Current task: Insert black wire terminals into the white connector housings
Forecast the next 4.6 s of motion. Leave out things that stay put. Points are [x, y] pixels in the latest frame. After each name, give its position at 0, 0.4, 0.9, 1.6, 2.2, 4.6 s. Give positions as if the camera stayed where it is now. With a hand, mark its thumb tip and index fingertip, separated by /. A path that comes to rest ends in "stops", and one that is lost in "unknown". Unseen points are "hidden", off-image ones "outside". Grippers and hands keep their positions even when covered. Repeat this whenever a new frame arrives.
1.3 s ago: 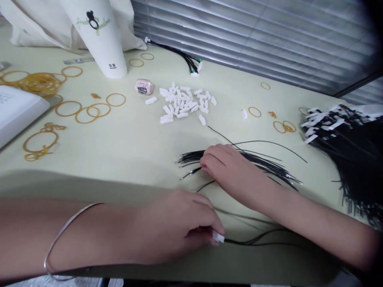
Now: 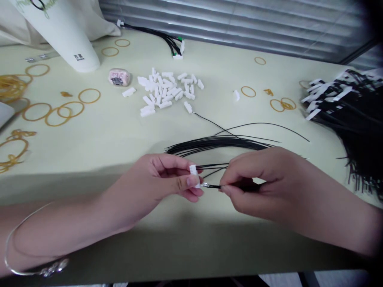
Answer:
white connector housing with black wires: [195, 175] [195, 176] [195, 176] [195, 175] [195, 175] [193, 168]
black wires with metal terminals: [215, 187] [214, 188] [214, 188] [211, 187] [209, 186] [215, 175]
left hand: [202, 181]/[200, 179] [201, 182]/[201, 180] [202, 184]/[201, 181] [203, 182]/[201, 179] [203, 181]/[202, 179] [196, 175]/[195, 172]
right hand: [231, 192]/[234, 205] [230, 193]/[233, 205] [231, 194]/[233, 207] [231, 191]/[233, 203] [224, 189]/[225, 199] [232, 174]/[213, 172]

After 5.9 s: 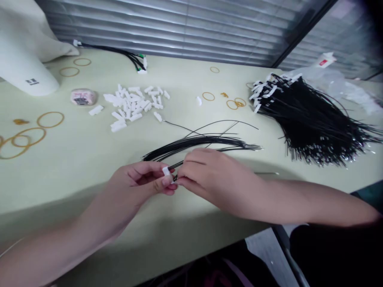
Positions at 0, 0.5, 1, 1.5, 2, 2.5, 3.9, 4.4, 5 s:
white connector housing with black wires: [168, 175] hidden hidden hidden [178, 203] [172, 178] [164, 175] [164, 175] [164, 178]
black wires with metal terminals: [176, 177] [184, 168] hidden hidden hidden hidden hidden hidden hidden
black wires with metal terminals: hidden hidden hidden hidden [158, 163] [175, 145] [173, 170] [173, 170] [171, 174]
right hand: [182, 182]/[185, 181] [202, 163]/[206, 165] unknown

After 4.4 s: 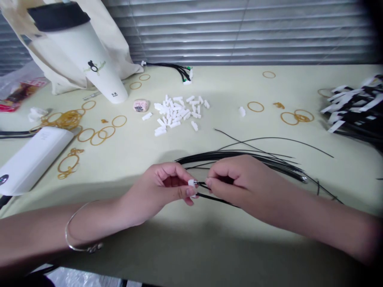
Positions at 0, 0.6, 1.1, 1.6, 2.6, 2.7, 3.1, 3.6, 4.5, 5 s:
white connector housing with black wires: [193, 187] [193, 190] [199, 211] [196, 198] [192, 183] [192, 184] [192, 188] [192, 190] [200, 220] [200, 225]
black wires with metal terminals: hidden hidden hidden hidden [208, 177] [208, 177] [204, 181] [199, 184] hidden hidden
single black wire with terminal: [231, 137] [231, 137] [231, 137] [231, 137] [231, 137] [231, 137] [231, 137] [231, 137] [223, 138] hidden
left hand: [197, 190]/[192, 187] [198, 194]/[192, 191] [197, 213]/[197, 212] [199, 202]/[197, 198] [197, 186]/[192, 180] [197, 187]/[193, 180] [197, 191]/[192, 185] [197, 192]/[191, 187] [196, 221]/[199, 221] [196, 227]/[201, 228]
right hand: [210, 182]/[228, 195] [206, 185]/[227, 196] [211, 190]/[218, 195] [212, 163]/[211, 166] [220, 177]/[227, 185] [221, 177]/[228, 186] [217, 179]/[220, 187] [210, 184]/[210, 188] [222, 139]/[224, 140] [189, 168]/[189, 167]

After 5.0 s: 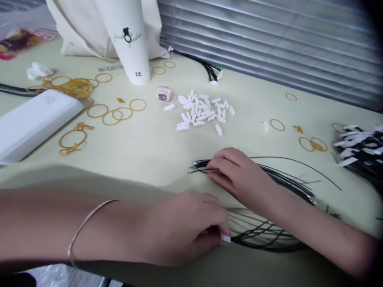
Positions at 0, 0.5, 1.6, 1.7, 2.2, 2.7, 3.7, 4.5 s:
white connector housing with black wires: [226, 238] [227, 224] [223, 192] [222, 192] [223, 192] [221, 192] stops
black wires with metal terminals: hidden [219, 157] [240, 202] [240, 203] [239, 204] [233, 203] [232, 198] [229, 197]
left hand: [222, 239]/[225, 241] [229, 230]/[224, 223] [227, 195]/[221, 188] [228, 195]/[221, 188] [230, 198]/[221, 190] [230, 195]/[221, 189] [230, 191]/[221, 186] [229, 192]/[219, 186]
right hand: [213, 172]/[210, 171] [227, 163]/[223, 164] [259, 206]/[258, 219] [260, 208]/[263, 221] [257, 208]/[260, 222] [248, 207]/[248, 219] [246, 205]/[242, 212] [242, 203]/[236, 209]

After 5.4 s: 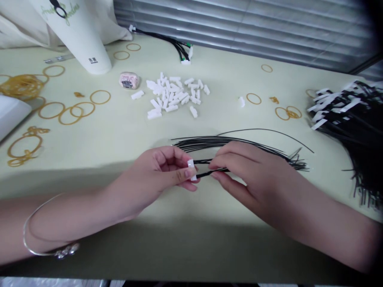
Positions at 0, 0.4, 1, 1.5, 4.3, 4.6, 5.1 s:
white connector housing with black wires: [192, 170] [192, 169] [193, 170] [194, 170] outside stops
white connector housing: [242, 102] [242, 102] [242, 102] [242, 102] [242, 102] [236, 83] [176, 152]
left hand: [199, 171]/[192, 167] [200, 169]/[192, 166] [198, 171]/[191, 166] [198, 173]/[192, 167] [201, 188]/[198, 193] [204, 198]/[203, 196] [193, 162]/[195, 157]

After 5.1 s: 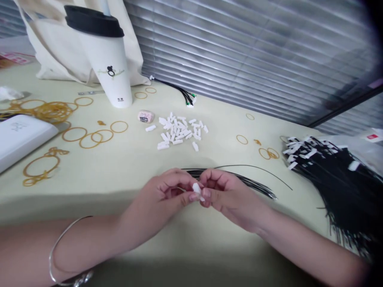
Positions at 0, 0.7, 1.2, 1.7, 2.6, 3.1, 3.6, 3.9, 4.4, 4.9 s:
white connector housing: [198, 191] [202, 269] [192, 209] [201, 203] [202, 207] [202, 206] [201, 207] [200, 212] [199, 223] [198, 222]
black wire with metal terminal: hidden [184, 184] [206, 184] [213, 197] [211, 203] [209, 201] [207, 201] [204, 208] [213, 220] [214, 220]
left hand: [201, 196]/[202, 191] [210, 282]/[209, 276] [206, 218]/[199, 212] [205, 206]/[199, 202] [207, 211]/[201, 207] [207, 209]/[200, 206] [207, 209]/[198, 205] [207, 217]/[198, 214] [211, 235]/[199, 225] [211, 233]/[199, 223]
right hand: [199, 193]/[199, 191] [188, 183]/[188, 184] [211, 187]/[211, 188] [226, 200]/[225, 211] [224, 205]/[219, 213] [221, 204]/[218, 208] [217, 205]/[214, 208] [212, 212]/[210, 217] [195, 177]/[195, 176] [190, 171]/[189, 175]

